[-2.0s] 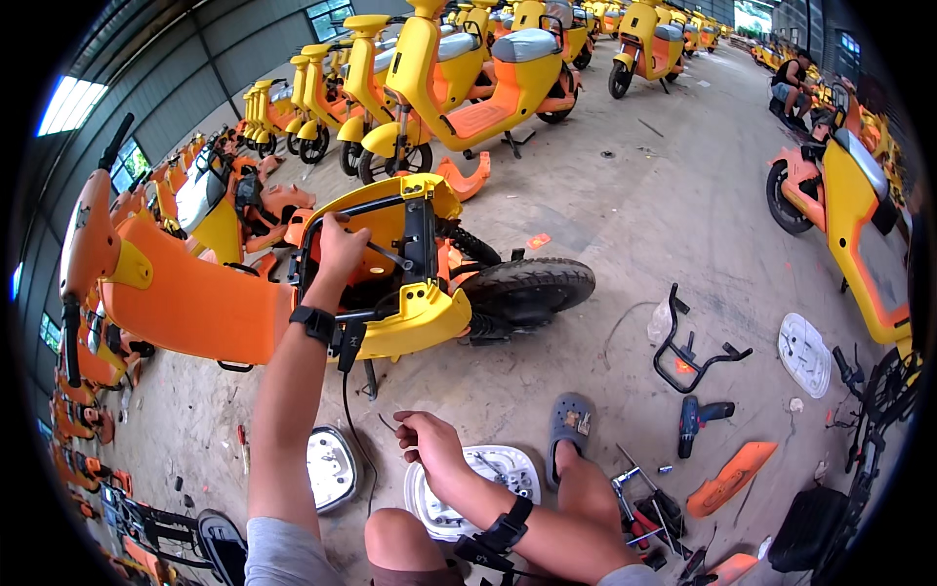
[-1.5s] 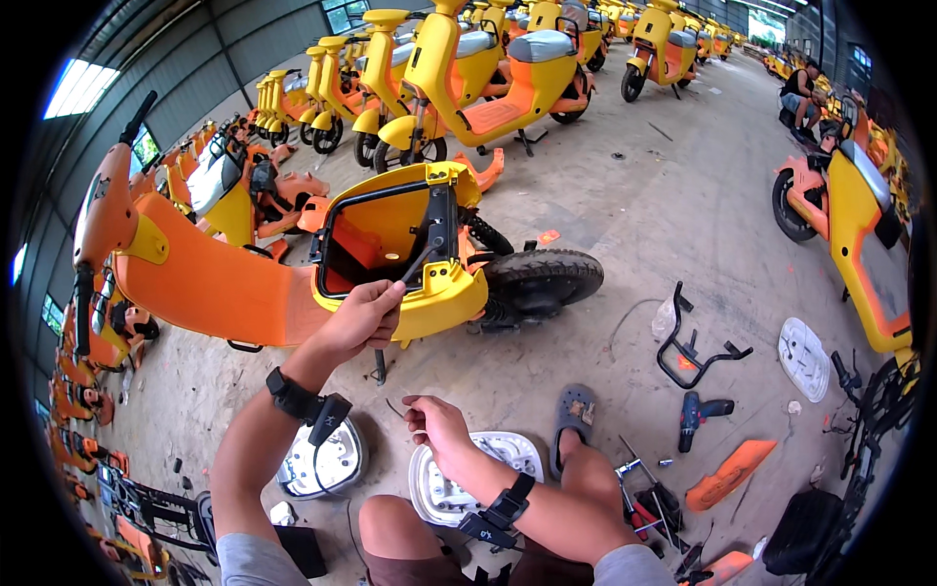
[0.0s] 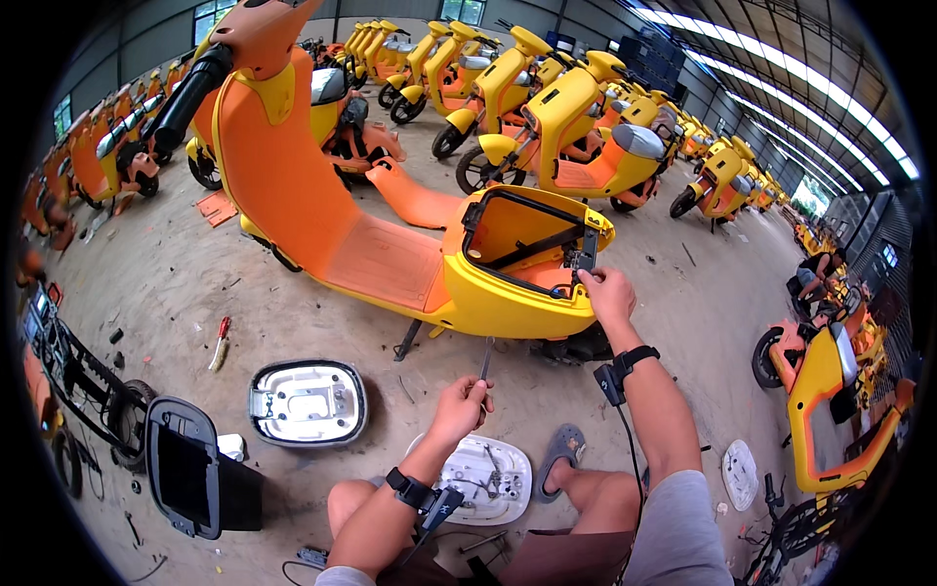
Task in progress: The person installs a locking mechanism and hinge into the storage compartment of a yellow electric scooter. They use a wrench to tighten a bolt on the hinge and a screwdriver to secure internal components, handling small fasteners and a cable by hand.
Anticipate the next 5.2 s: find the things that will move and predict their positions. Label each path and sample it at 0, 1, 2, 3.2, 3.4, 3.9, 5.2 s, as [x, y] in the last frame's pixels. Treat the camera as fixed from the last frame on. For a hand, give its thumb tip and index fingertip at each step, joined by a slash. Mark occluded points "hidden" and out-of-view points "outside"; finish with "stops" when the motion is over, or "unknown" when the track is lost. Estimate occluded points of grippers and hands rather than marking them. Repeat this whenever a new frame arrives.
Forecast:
dark metal offset wrench: [483, 372] [486, 380] [498, 372] [515, 399] [556, 382] [603, 268] [611, 249]
left hand: [483, 381]/[493, 385] [485, 391]/[493, 394] [494, 386]/[502, 389] [500, 417]/[490, 406] [512, 417]/[502, 409] [473, 204]/[450, 209] [469, 205]/[450, 211]
right hand: [584, 276]/[594, 276] [586, 272]/[592, 270] [618, 239]/[614, 237] [521, 399]/[500, 392] [574, 375]/[559, 379] [611, 268]/[600, 280] [617, 232]/[617, 242]

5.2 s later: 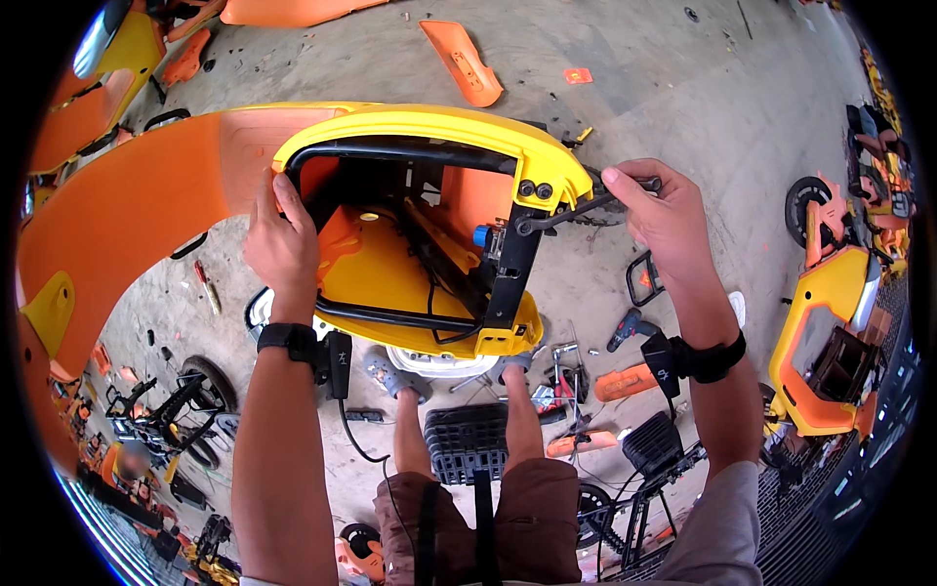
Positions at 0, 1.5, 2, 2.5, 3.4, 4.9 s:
dark metal offset wrench: [586, 207] [551, 271] [591, 210] [520, 171] [564, 270] [567, 251]
left hand: [282, 177]/[272, 169] [282, 177]/[270, 171] [281, 176]/[270, 170] [283, 173]/[275, 173] [276, 242]/[282, 238] [276, 235]/[285, 240]
right hand: [610, 172]/[609, 173] [567, 322]/[558, 294] [631, 150]/[645, 132] [550, 155]/[559, 123] [522, 241]/[540, 224] [538, 229]/[549, 211]

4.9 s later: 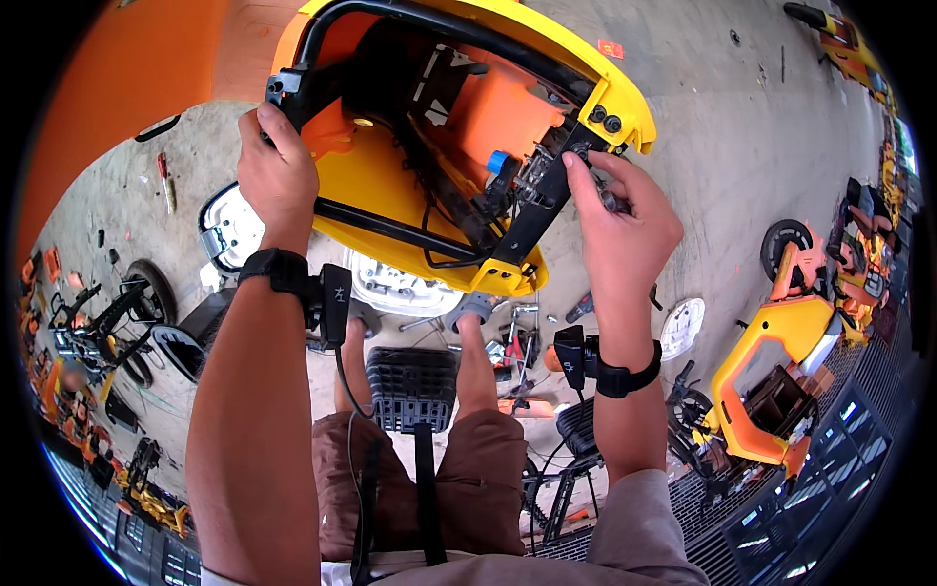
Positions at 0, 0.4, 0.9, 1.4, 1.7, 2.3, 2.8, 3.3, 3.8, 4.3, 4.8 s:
dark metal offset wrench: [609, 201] [607, 210] [614, 210] [619, 225] [611, 223] [617, 222] [611, 232] [608, 229] [616, 224] [616, 216] [592, 235]
right hand: [585, 169]/[601, 154] [575, 172]/[594, 157] [584, 174]/[598, 157] [580, 182]/[600, 159] [574, 181]/[597, 151] [587, 181]/[600, 159] [576, 180]/[598, 159] [561, 177]/[584, 152] [578, 175]/[599, 156] [580, 171]/[606, 157] [571, 177]/[586, 164]

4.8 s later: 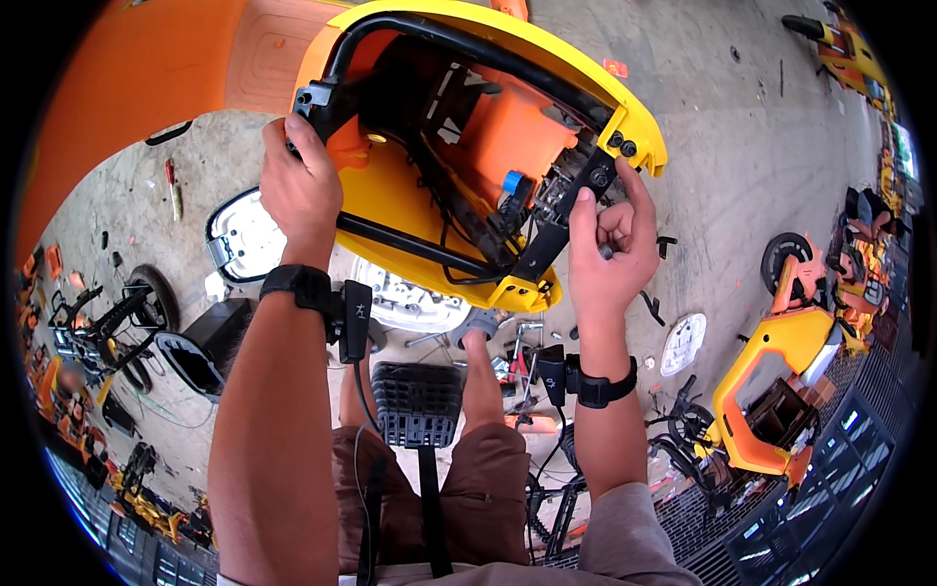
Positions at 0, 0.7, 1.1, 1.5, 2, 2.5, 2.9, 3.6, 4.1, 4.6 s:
dark metal offset wrench: [606, 249] [618, 238] [614, 236] [613, 236] [612, 234] [616, 236] [612, 242] [620, 234] stops

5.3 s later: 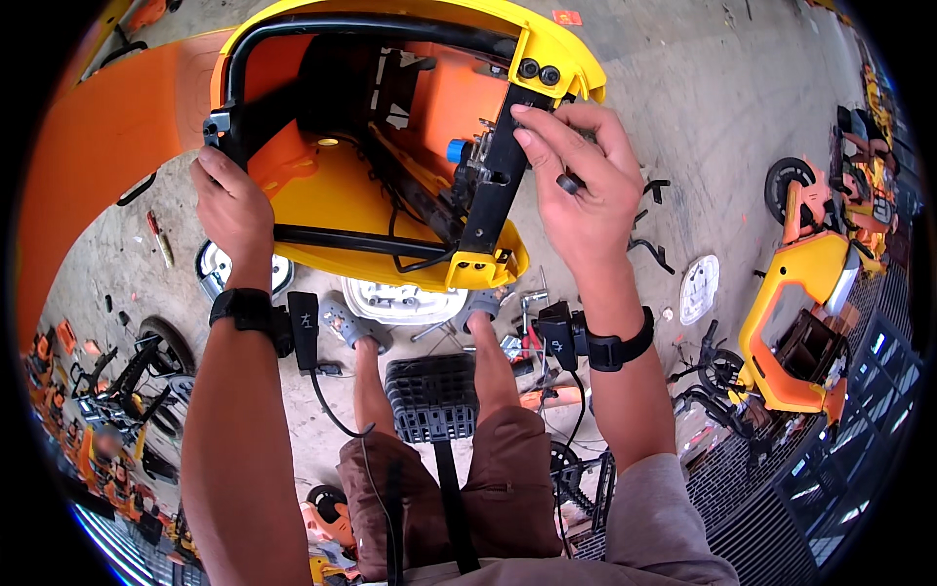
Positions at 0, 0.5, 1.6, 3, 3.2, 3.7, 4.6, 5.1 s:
dark metal offset wrench: [570, 182] [565, 177] [574, 165] [555, 192] [574, 169] [659, 167] hidden hidden
left hand: [208, 150]/[220, 157] [207, 151]/[220, 159] [203, 155]/[210, 157] [200, 155]/[210, 163] [205, 153]/[212, 161] [205, 159]/[215, 165] [351, 195]/[296, 139] [487, 188]/[467, 192]
right hand: [523, 146]/[526, 111] [515, 138]/[534, 114] [519, 137]/[544, 176] [501, 181]/[536, 214] [520, 149]/[547, 188] [631, 123]/[623, 134] outside/[541, 5] outside/[535, 9]

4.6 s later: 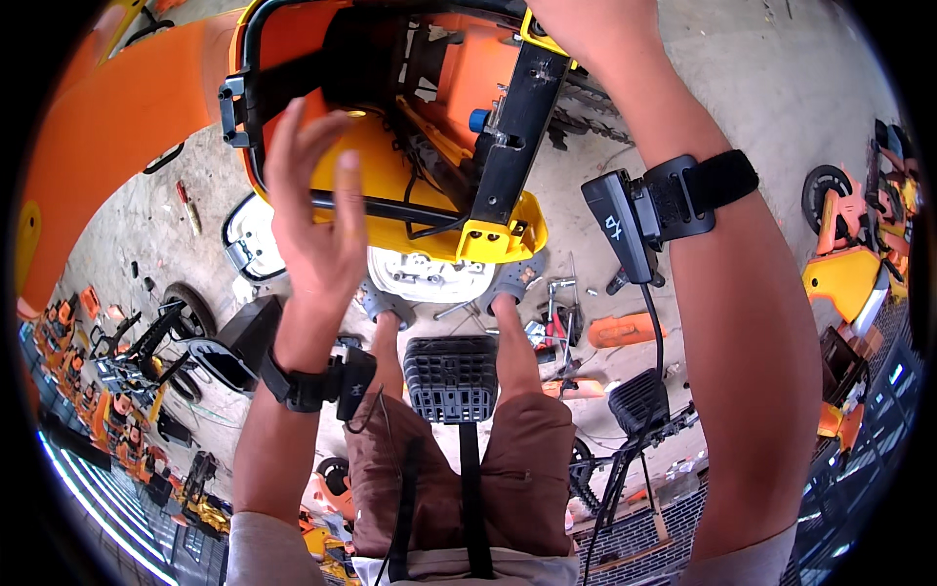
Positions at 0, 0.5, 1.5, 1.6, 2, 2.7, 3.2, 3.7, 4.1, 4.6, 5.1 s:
dark metal offset wrench: hidden hidden hidden hidden outside [485, 322] [606, 272] [562, 132] [528, 131] [579, 217] [531, 142]
left hand: [354, 160]/[299, 105] [497, 156]/[478, 161] [364, 184]/[354, 188] [363, 166]/[350, 185] [379, 153]/[359, 181] [377, 155]/[357, 183] [374, 165]/[357, 189] [365, 170]/[351, 194] [362, 167]/[348, 189] [367, 168]/[353, 191] [370, 155]/[355, 180]
right hand: outside outside outside outside outside [503, 301]/[497, 300] [615, 258]/[598, 234] [572, 113]/[533, 125] [551, 106]/[504, 123] [594, 245]/[566, 171] [521, 173]/[522, 137]

